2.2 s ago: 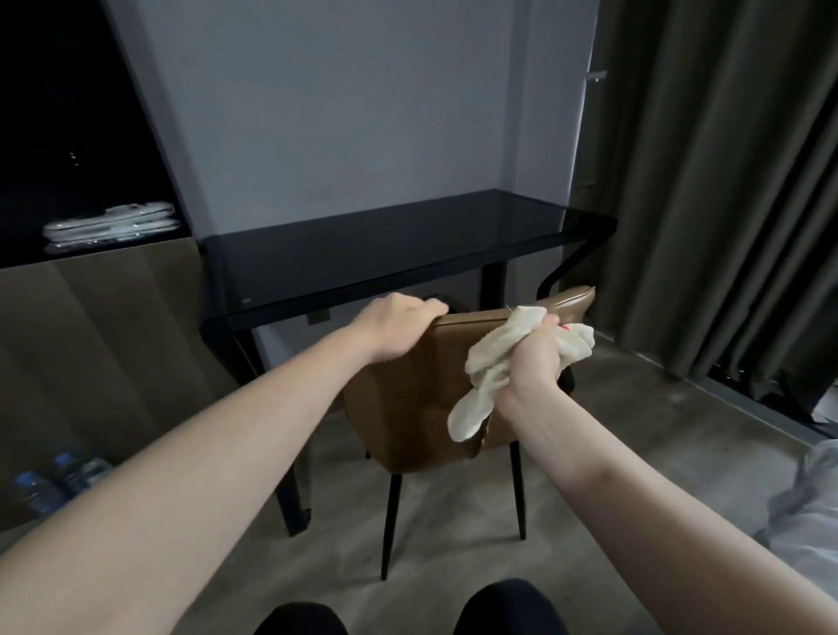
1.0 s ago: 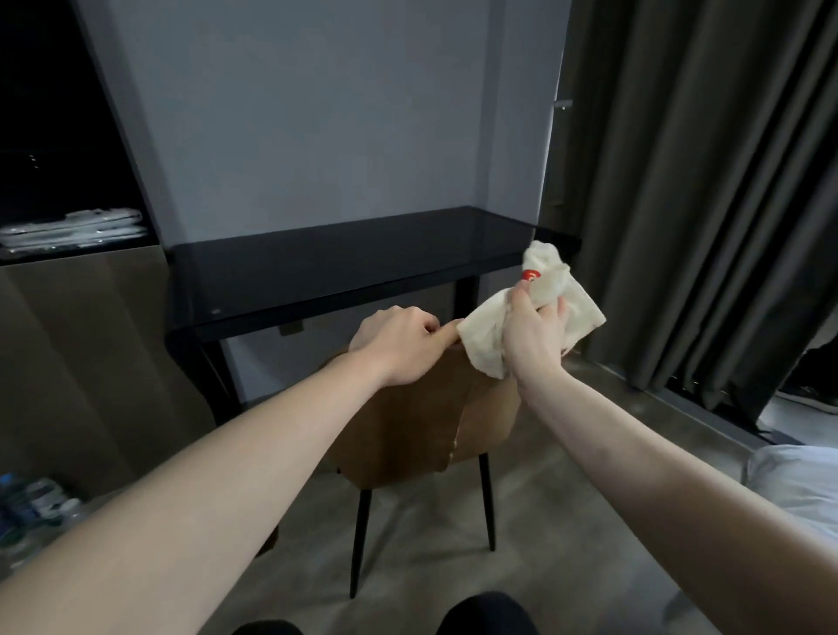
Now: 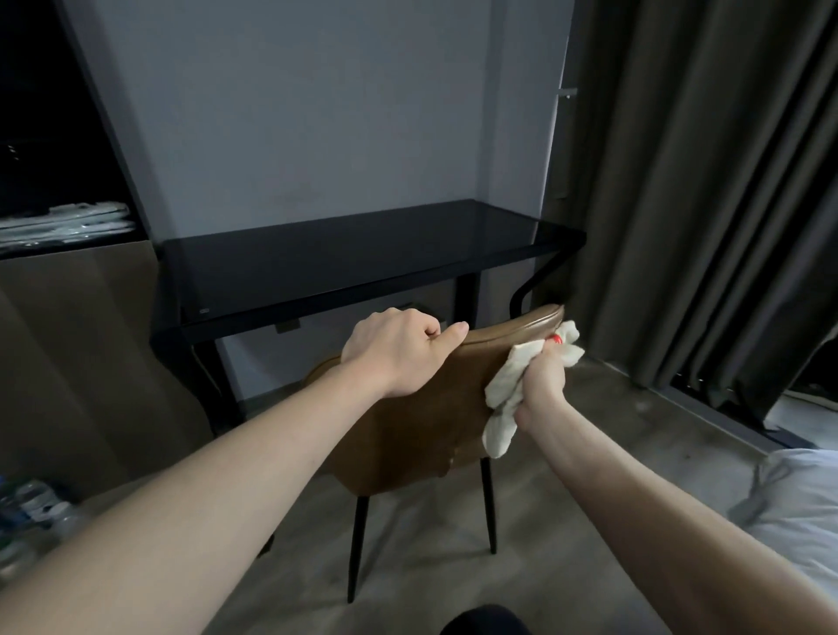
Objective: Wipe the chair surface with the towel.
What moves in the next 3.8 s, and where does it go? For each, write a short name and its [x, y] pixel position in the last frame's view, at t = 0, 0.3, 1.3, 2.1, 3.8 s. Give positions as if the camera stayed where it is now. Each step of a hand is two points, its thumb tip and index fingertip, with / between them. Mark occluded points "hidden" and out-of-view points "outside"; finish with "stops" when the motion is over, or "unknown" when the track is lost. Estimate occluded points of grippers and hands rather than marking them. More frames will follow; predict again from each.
cream towel with red tag: [521, 373] [536, 337] [533, 350] [496, 433] hidden
right hand: [549, 335]/[516, 362] [561, 311]/[551, 315] [524, 337]/[569, 322] [530, 406]/[511, 406] unknown

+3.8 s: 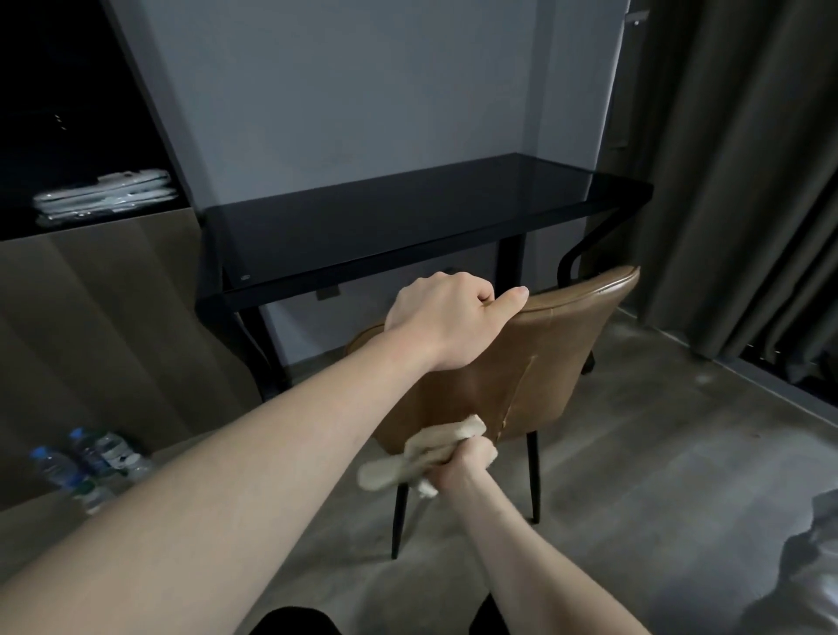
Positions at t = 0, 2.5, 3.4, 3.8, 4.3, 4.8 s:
cream towel with red tag: hidden [555, 395] [529, 427] [547, 412] [609, 284] [595, 294]
left hand: [523, 277]/[477, 327] [486, 276]/[470, 329] [488, 279]/[453, 318] [491, 276]/[453, 317] [474, 277]/[483, 311] [456, 284]/[432, 317]

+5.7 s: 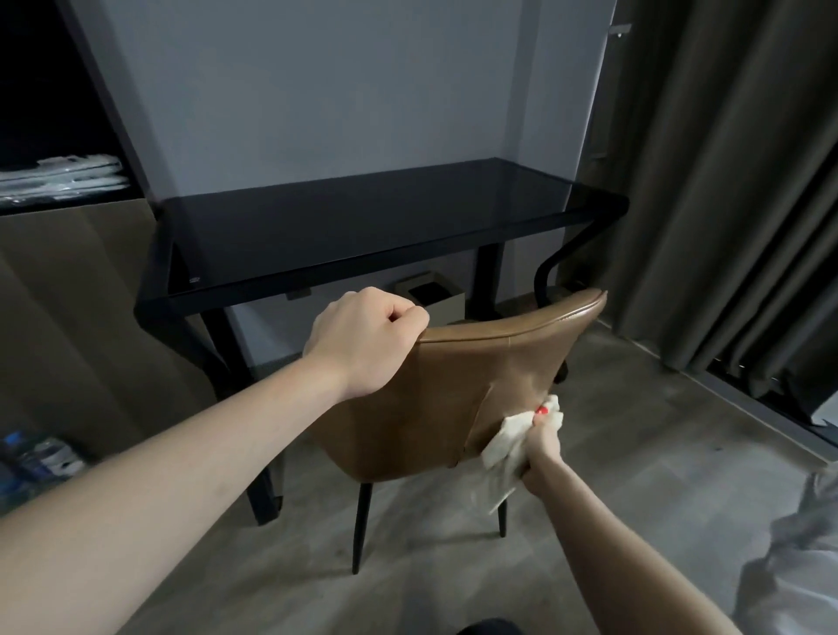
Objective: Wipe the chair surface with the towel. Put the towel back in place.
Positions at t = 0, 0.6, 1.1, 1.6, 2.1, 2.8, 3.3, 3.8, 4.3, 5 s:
cream towel with red tag: [515, 445] [447, 459] [438, 323] outside [137, 6] outside outside outside outside outside
left hand: [414, 305]/[387, 347] [417, 302]/[417, 334] [357, 276]/[378, 290] outside outside outside outside outside outside outside
right hand: [548, 396]/[515, 417] [458, 438]/[428, 431] [516, 284]/[478, 263] outside/[410, 45] outside/[166, 59] outside outside outside outside outside

